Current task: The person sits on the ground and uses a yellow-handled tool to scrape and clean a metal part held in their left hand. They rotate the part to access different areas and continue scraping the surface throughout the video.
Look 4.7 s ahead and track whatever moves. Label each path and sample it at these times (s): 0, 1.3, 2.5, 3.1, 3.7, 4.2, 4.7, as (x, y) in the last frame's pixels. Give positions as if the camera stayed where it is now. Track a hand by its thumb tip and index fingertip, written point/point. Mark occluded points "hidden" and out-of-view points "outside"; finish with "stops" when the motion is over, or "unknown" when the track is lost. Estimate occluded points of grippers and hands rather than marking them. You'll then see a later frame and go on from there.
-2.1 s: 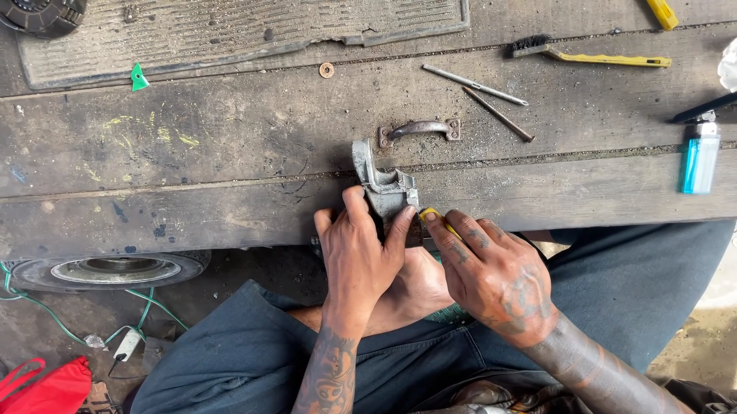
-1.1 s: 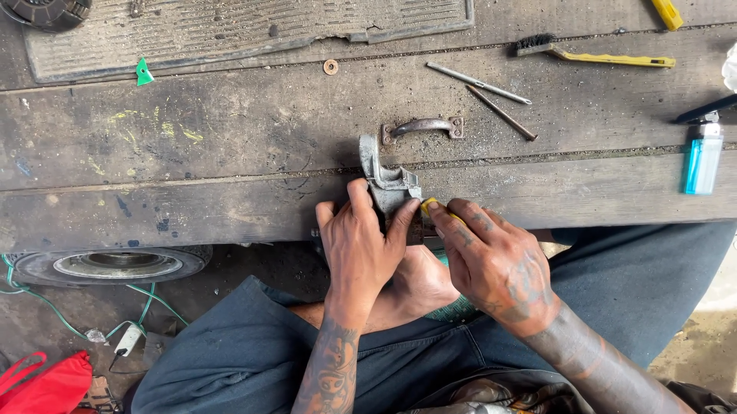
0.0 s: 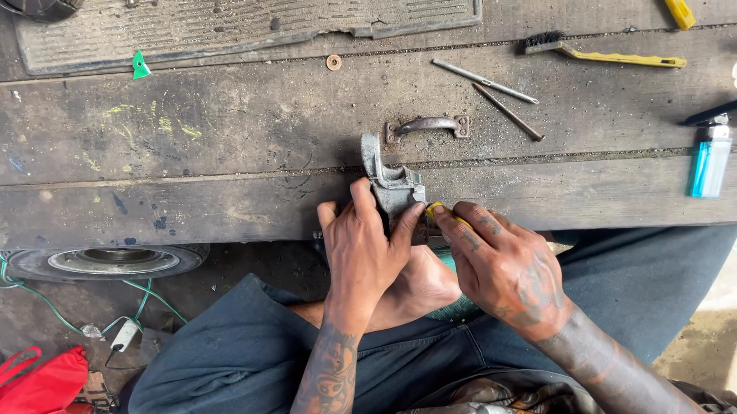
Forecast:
yellow utility knife: (450, 219) (448, 220) (447, 223) (442, 216) (441, 216) (548, 210) (555, 247)
left hand: (423, 208)/(376, 197) (419, 209)/(376, 195) (419, 211)/(372, 194) (421, 206)/(373, 198) (420, 208)/(374, 196) (435, 243)/(362, 194) (408, 254)/(360, 218)
right hand: (460, 237)/(435, 208) (456, 238)/(430, 211) (454, 240)/(430, 212) (451, 234)/(435, 209) (450, 234)/(434, 208) (558, 211)/(543, 185) (561, 256)/(552, 227)

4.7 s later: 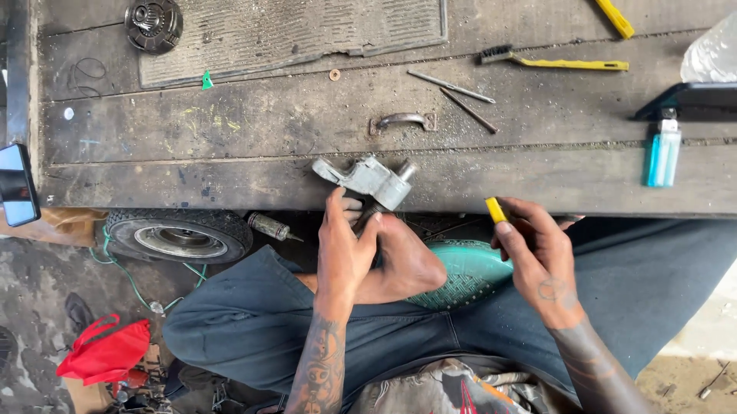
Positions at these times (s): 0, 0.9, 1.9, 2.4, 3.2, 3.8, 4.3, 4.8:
gray metal bracket with shaft: (371, 179) (368, 174) (368, 173) (378, 178) (378, 174) (386, 177) (362, 308) outside
yellow utility knife: (499, 217) (393, 176) (394, 173) (406, 168) (456, 163) (507, 213) (654, 272) outside
left hand: (377, 219)/(344, 189) (383, 177)/(365, 156) (385, 175)/(365, 158) (389, 170)/(372, 151) (352, 208)/(315, 148) (404, 202)/(364, 184) (321, 314)/(332, 322) outside
right hand: (503, 224)/(497, 200) (398, 206)/(396, 183) (400, 201)/(408, 196) (414, 187)/(413, 174) (451, 175)/(444, 152) (508, 222)/(508, 198) (658, 274)/(664, 232) outside

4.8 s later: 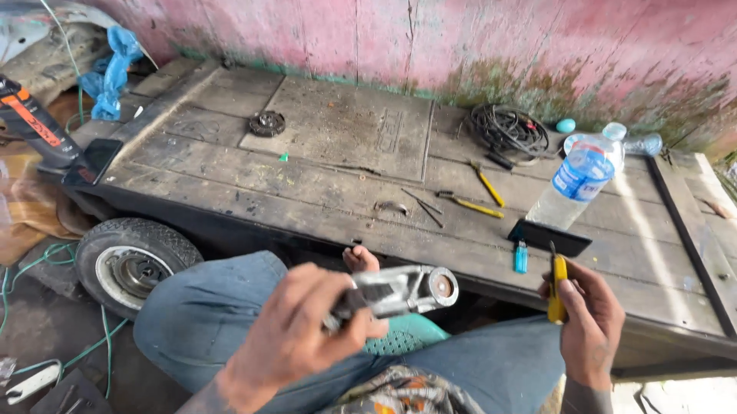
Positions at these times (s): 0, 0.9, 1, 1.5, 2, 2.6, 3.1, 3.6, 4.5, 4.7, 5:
gray metal bracket with shaft: (388, 292) (446, 313) (447, 312) (446, 287) (445, 241) (452, 271) (456, 277) (370, 198) (384, 187) (392, 186) (395, 174)
yellow utility knife: (557, 286) (564, 308) (559, 308) (550, 306) (546, 304) (525, 287) (521, 287) (519, 297) (462, 257) (433, 228) (416, 217)
left hand: (388, 329)/(357, 309) (431, 346)/(435, 299) (432, 331)/(438, 300) (434, 299)/(448, 287) (454, 268)/(441, 227) (446, 282)/(446, 258) (445, 285)/(451, 265) (374, 205)/(368, 191) (383, 173)/(394, 160) (398, 167)/(398, 163) (411, 172)/(399, 157)
right hand: (566, 283)/(560, 263) (577, 309)/(568, 283) (572, 307)/(562, 282) (562, 306)/(550, 283) (558, 300)/(547, 283) (530, 299)/(525, 274) (533, 297)/(522, 278) (526, 291)/(519, 281) (464, 261)/(462, 252) (428, 235)/(430, 220) (414, 225)/(416, 214)

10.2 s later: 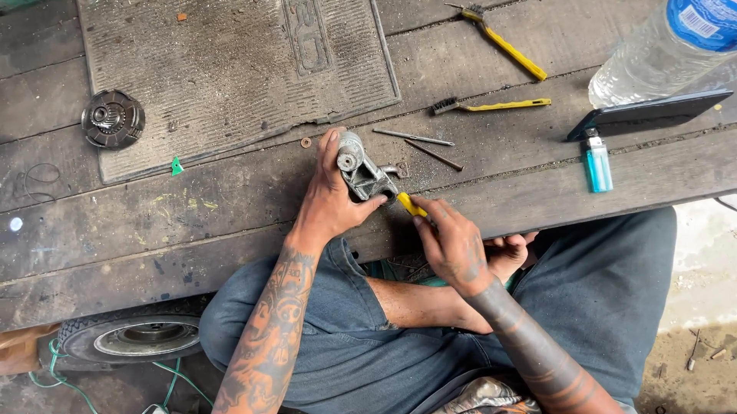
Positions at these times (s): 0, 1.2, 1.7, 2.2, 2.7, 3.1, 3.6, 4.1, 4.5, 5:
gray metal bracket with shaft: (362, 173) (369, 159) (380, 150) (378, 147) (370, 150) (370, 151) (370, 150) (371, 153) stops
yellow utility knife: (413, 207) (432, 157) (433, 152) (431, 162) (424, 163) (423, 163) (425, 164) (421, 173) (426, 164) (425, 165)
left hand: (386, 197)/(338, 133) (380, 176)/(356, 119) (388, 160)/(370, 112) (380, 148)/(382, 124) (371, 155)/(371, 129) stops
right hand: (415, 219)/(408, 199) (403, 169)/(404, 159) (403, 165)/(404, 154) (397, 175)/(405, 165) (389, 174)/(397, 167) (390, 172)/(395, 163) (388, 172)/(394, 165) (383, 187)/(403, 192) (390, 174)/(393, 160) (389, 178)/(391, 165)

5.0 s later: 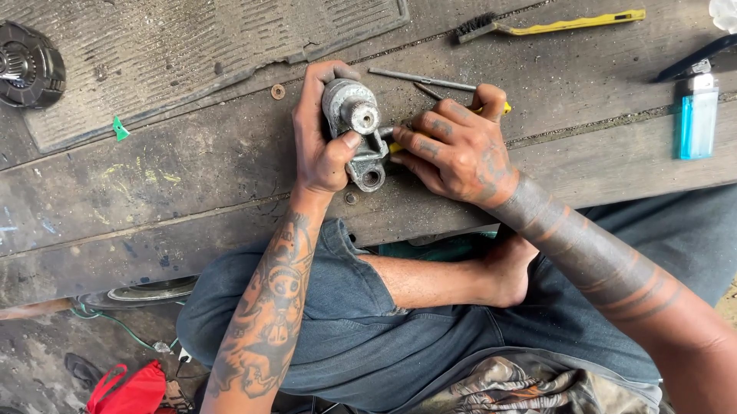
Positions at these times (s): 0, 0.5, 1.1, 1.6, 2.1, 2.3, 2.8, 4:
gray metal bracket with shaft: (357, 130) (351, 136) (341, 139) (348, 141) (357, 136) stops
left hand: (355, 134)/(354, 82) (347, 139)/(345, 86) (332, 149)/(335, 89) (342, 144)/(342, 93) (355, 139)/(357, 88) stops
right hand: (390, 152)/(393, 131) (386, 151)/(393, 131) (383, 170)/(403, 161) (390, 155)/(398, 133) (386, 147)/(394, 131) (386, 149)/(395, 133) (386, 147)/(393, 130) (385, 157)/(394, 136)

